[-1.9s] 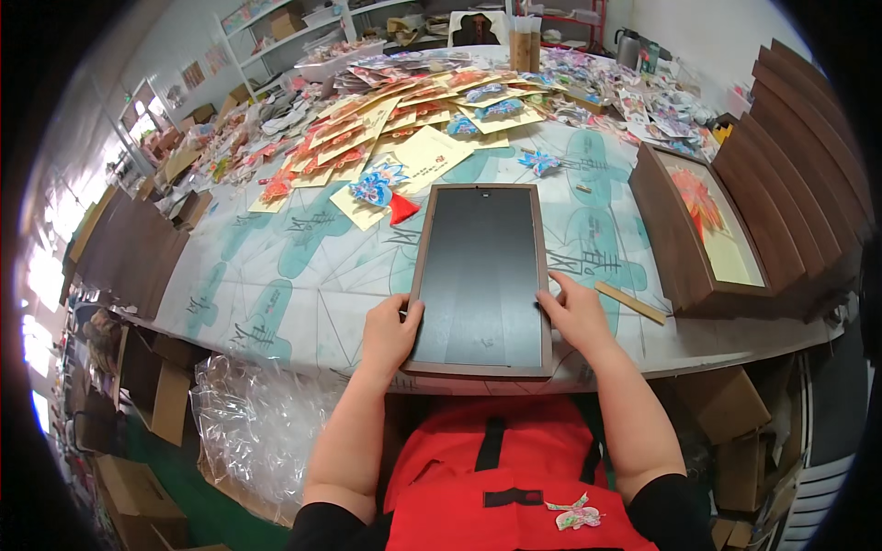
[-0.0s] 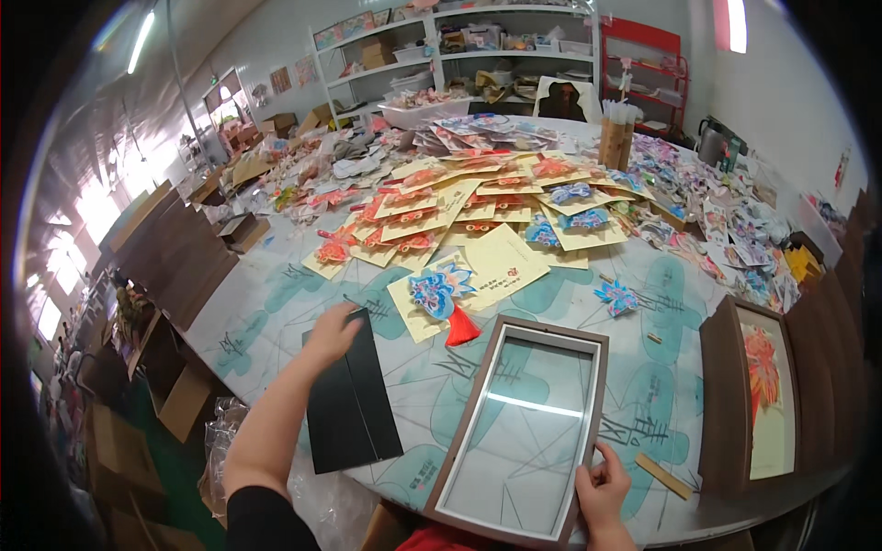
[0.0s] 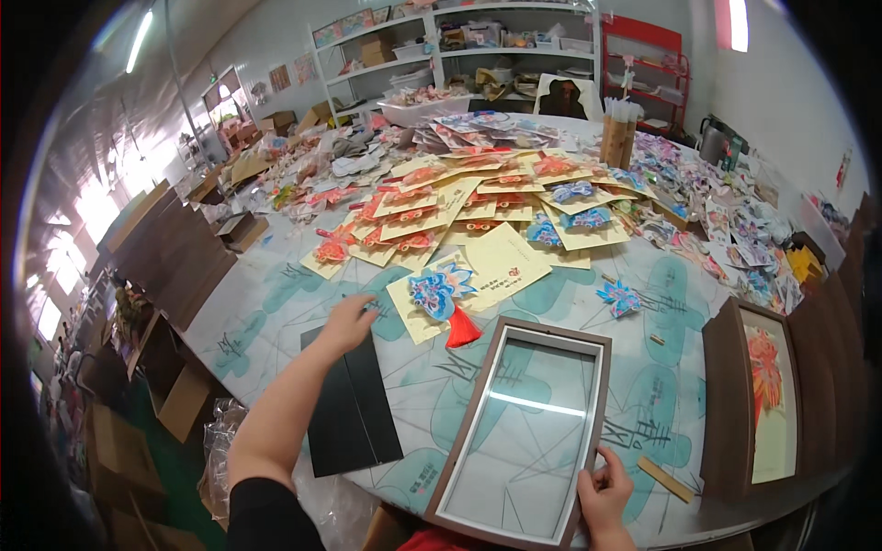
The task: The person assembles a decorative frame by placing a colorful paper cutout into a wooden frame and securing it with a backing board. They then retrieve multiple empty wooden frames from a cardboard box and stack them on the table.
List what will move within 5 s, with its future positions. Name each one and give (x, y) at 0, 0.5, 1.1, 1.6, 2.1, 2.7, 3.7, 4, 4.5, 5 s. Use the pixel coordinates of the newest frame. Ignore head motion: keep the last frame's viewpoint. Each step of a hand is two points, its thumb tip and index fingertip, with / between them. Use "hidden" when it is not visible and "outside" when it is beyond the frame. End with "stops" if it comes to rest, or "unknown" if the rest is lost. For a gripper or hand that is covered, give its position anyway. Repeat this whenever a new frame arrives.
brown wooden frame: (526, 430) (536, 414) (527, 428) (527, 473) stops
cream card with red goldfish cutout: (415, 248) (415, 236) (303, 358) (359, 548) (430, 535) (473, 533) (485, 525) stops
left hand: (375, 313)/(372, 300) (444, 258)/(423, 244) (251, 253)/(243, 261) (271, 423)/(254, 412) (358, 444)/(372, 423) (465, 536)/(449, 522) (461, 539)/(468, 530) (467, 540)/(469, 534) (465, 537)/(461, 534) (469, 538)/(469, 528)
right hand: (583, 475)/(598, 453) (588, 471)/(597, 454) (594, 461)/(597, 449) (474, 541)/(448, 505) (508, 531)/(501, 508) (514, 537)/(517, 514) (481, 533)/(478, 533) (486, 533)/(482, 527) stops

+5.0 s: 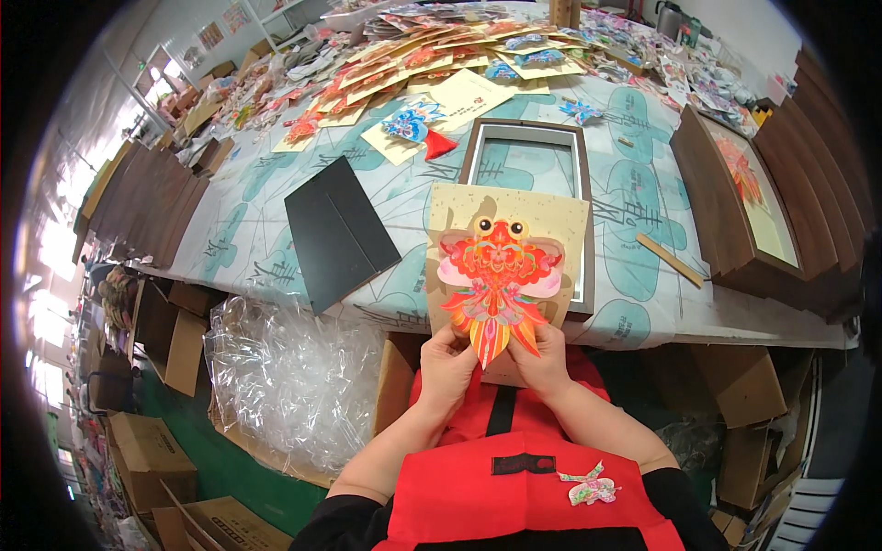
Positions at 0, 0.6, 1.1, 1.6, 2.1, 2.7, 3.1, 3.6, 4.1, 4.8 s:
cream card with red goldfish cutout: (502, 282) (503, 286) (506, 286) (483, 284) (489, 289) (508, 275) (508, 276) (518, 270) (476, 272) (380, 207)
left hand: (486, 335)/(484, 325) (494, 338)/(487, 326) (487, 339)/(485, 328) (473, 326)/(473, 320) (472, 339)/(476, 344) (456, 370)/(465, 373) (450, 380)/(456, 378) (300, 376)/(284, 356) (420, 279)/(432, 252) (300, 232)/(311, 188)
right hand: (503, 333)/(499, 317) (505, 330)/(501, 332) (506, 332)/(505, 337) (481, 364)/(477, 353) (501, 331)/(492, 339) (508, 318)/(499, 310) (516, 313)/(504, 302) (529, 312)/(522, 311) (499, 344)/(489, 355) (503, 396)/(485, 371)

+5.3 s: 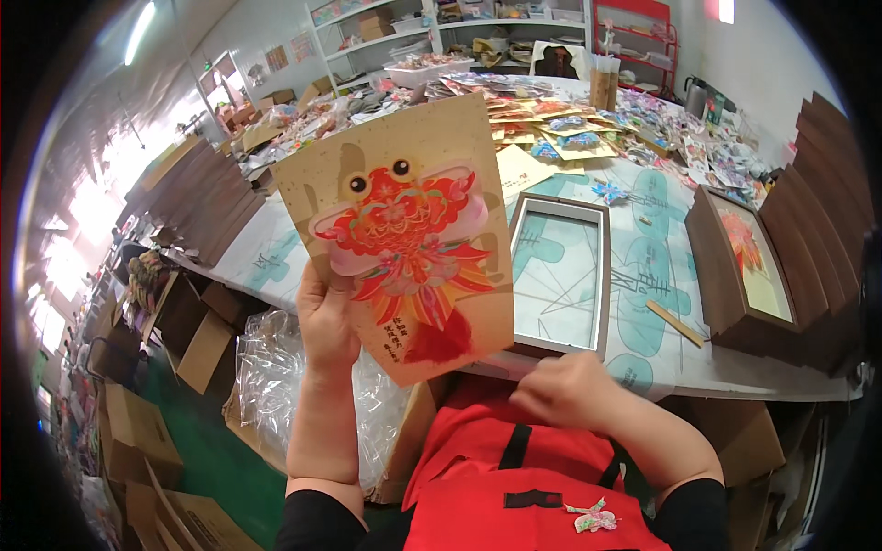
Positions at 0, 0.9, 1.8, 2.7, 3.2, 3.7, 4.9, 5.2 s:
cream card with red goldfish cutout: (407, 241) (445, 344) (580, 258) (581, 275) (570, 274) (568, 271) (550, 272) (556, 272)
left hand: (341, 268)/(347, 238) (467, 296)/(475, 260) (492, 333)/(485, 306) (494, 340)/(492, 318) (492, 342)/(490, 319) (491, 341)/(489, 318) (487, 342)/(485, 316) (511, 346)/(521, 320)
right hand: (522, 396)/(533, 389) (462, 338)/(458, 328) (649, 240)/(644, 221) (616, 267)/(610, 263) (612, 263)/(610, 258) (611, 258)/(610, 253) (576, 331)/(576, 306) (585, 343)/(580, 330)

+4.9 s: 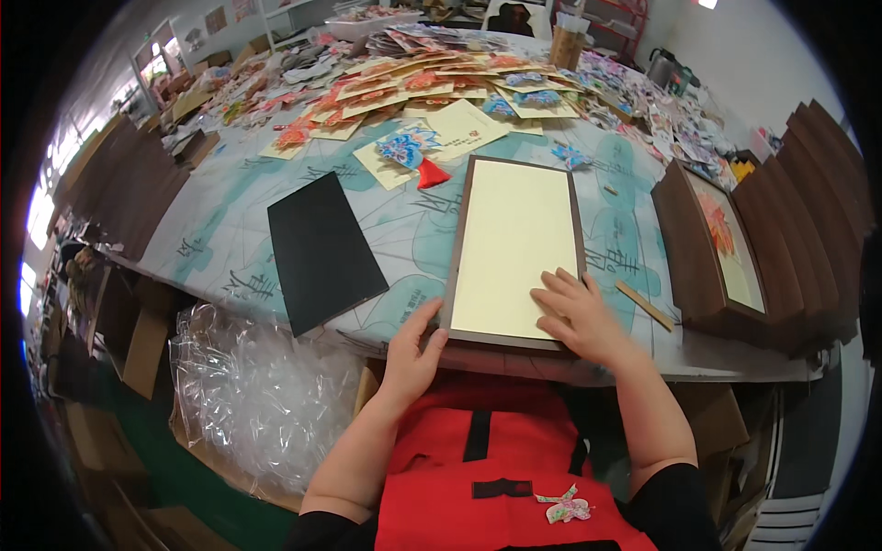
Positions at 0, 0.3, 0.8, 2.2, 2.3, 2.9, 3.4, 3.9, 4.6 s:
black backing board: (324, 252) (324, 252) (324, 252) (324, 252) (324, 252) (324, 252) (324, 252) (316, 250) (366, 221)
left hand: (445, 332)/(442, 301) (473, 337)/(484, 307) (481, 340)/(489, 319) (520, 206)/(515, 186) (532, 211)/(526, 190) (558, 225)/(557, 201) (449, 262)/(436, 219) (325, 295)/(285, 250) (305, 232)/(316, 220)
right hand: (547, 318)/(546, 289) (557, 333)/(551, 318) (559, 342)/(556, 335) (573, 317)/(573, 303) (575, 318)/(574, 303) (573, 315)/(572, 307) (581, 314)/(576, 308) (582, 311)/(579, 303) (587, 308)/(585, 299)

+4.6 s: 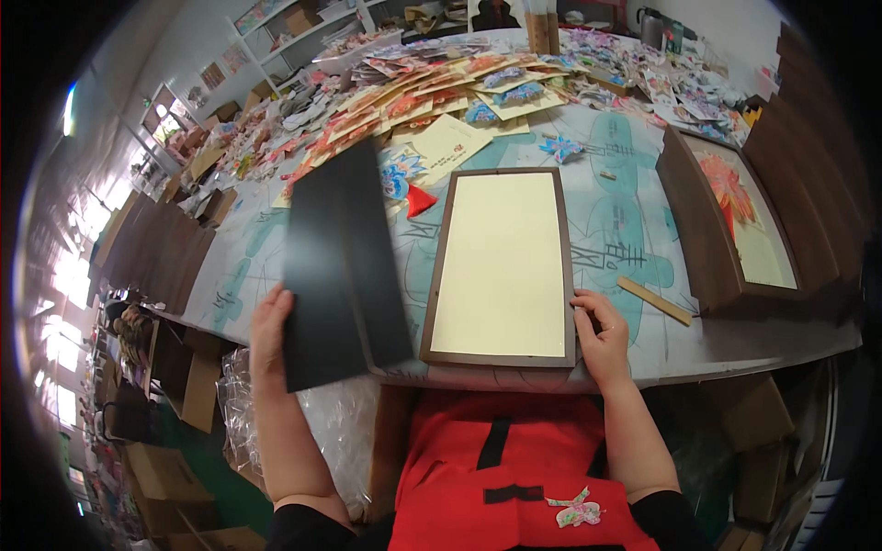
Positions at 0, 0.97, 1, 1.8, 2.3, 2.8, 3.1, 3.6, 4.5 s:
black backing board: (342, 269) (503, 261) (504, 260) (496, 267) (492, 269) (491, 268) (488, 268) (490, 269) (499, 270)
left hand: (289, 291)/(300, 277) (479, 311)/(467, 262) (485, 328)/(476, 272) (474, 367)/(471, 323) (482, 367)/(484, 339) (479, 358)/(478, 334) (482, 365)/(485, 341) (484, 362)/(491, 345) (500, 262)/(491, 244)
right hand: (579, 313)/(576, 303) (575, 314)/(572, 303) (576, 314)/(572, 303) (555, 343)/(561, 300) (556, 351)/(562, 305) (565, 347)/(567, 309) (568, 343)/(568, 309) (572, 336)/(564, 319) (649, 298)/(656, 293)

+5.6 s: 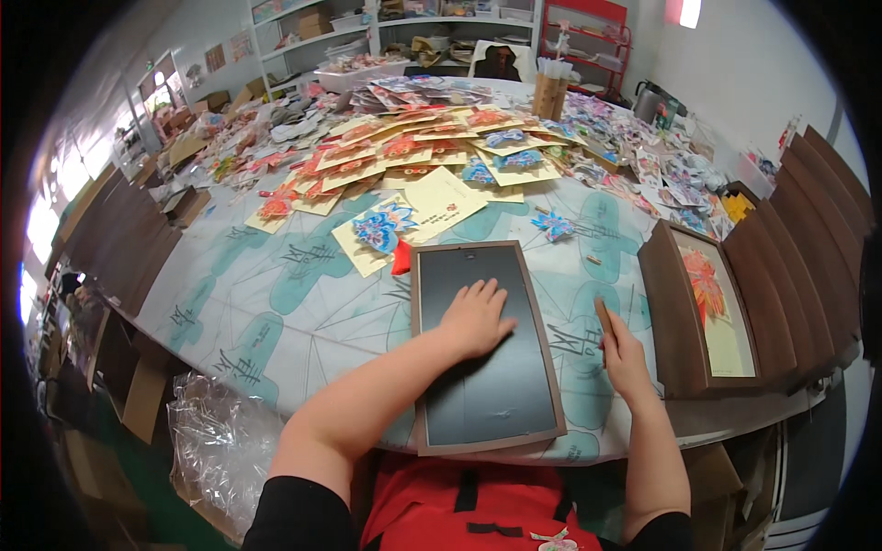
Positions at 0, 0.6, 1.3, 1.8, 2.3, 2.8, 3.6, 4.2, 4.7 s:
brown wooden frame: (482, 347) (480, 350) (479, 348) (477, 344) (478, 345) (465, 349) (464, 347) (469, 349) (473, 348)
black backing board: (482, 347) (480, 350) (479, 348) (477, 344) (478, 345) (464, 348) (463, 346) (469, 347) (473, 348)
flat wooden stick: (606, 325) (473, 256) (456, 261) (422, 283) (425, 290) (431, 388) (434, 397) (455, 364) (528, 290)
left hand: (507, 321)/(501, 293) (496, 339)/(478, 299) (498, 340)/(479, 297) (498, 336)/(486, 295) (500, 336)/(490, 300) (494, 455)/(488, 415) (489, 456)/(487, 423) (493, 455)/(488, 422) (500, 456)/(500, 422)
right hand: (606, 334)/(604, 311) (479, 259)/(472, 248) (477, 279)/(463, 257) (441, 290)/(427, 281) (442, 297)/(428, 290) (459, 392)/(438, 381) (470, 405)/(444, 393) (477, 373)/(458, 354) (538, 293)/(535, 289)

